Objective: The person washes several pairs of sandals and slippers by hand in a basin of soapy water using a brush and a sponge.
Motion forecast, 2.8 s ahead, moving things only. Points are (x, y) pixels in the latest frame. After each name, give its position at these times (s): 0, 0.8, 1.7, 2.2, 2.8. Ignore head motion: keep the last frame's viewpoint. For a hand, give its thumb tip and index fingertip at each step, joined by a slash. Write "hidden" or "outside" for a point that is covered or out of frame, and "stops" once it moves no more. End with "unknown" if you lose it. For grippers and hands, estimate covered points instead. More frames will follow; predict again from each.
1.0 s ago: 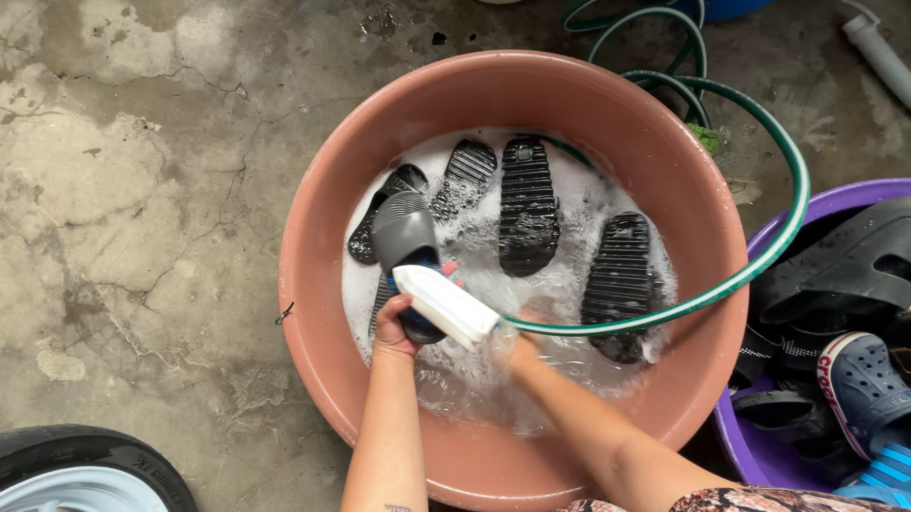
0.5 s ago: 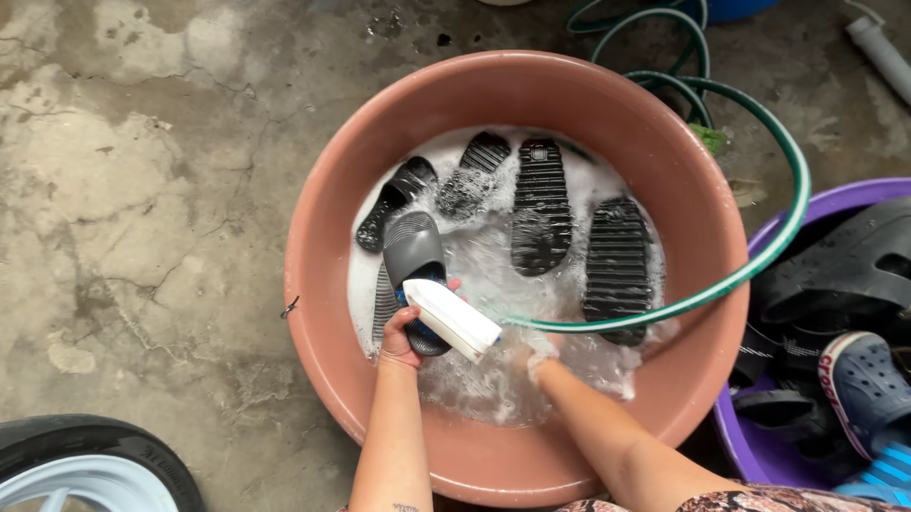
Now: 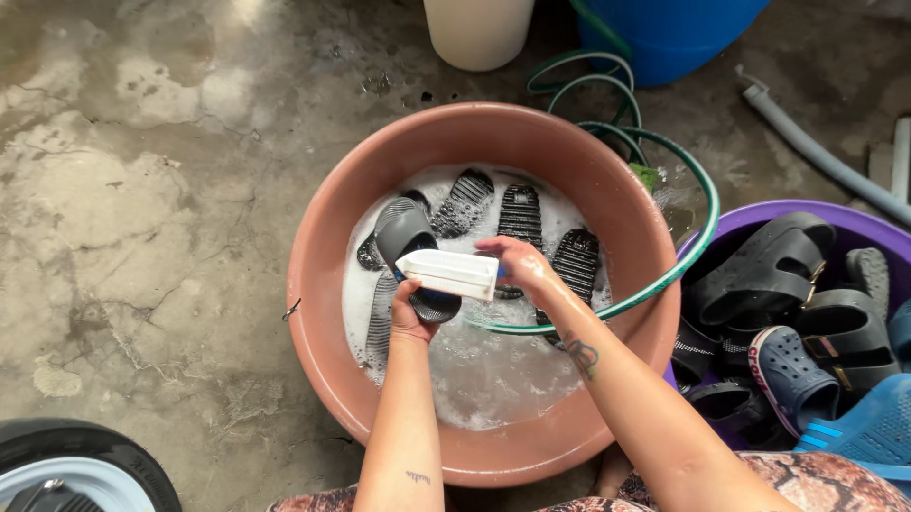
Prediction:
gray slide sandal: (414, 257) (442, 345) (436, 258) (458, 264) (483, 270)
white and blue scrub brush: (450, 273) (487, 377) (479, 323) (488, 341) (535, 373)
left hand: (419, 282)/(432, 262) (446, 350)/(437, 346) (416, 289)/(480, 273) (417, 286)/(491, 273) (435, 282)/(509, 278)
right hand: (491, 259)/(476, 241) (481, 389)/(485, 349) (477, 314)/(492, 304) (485, 338)/(501, 331) (506, 403)/(527, 410)

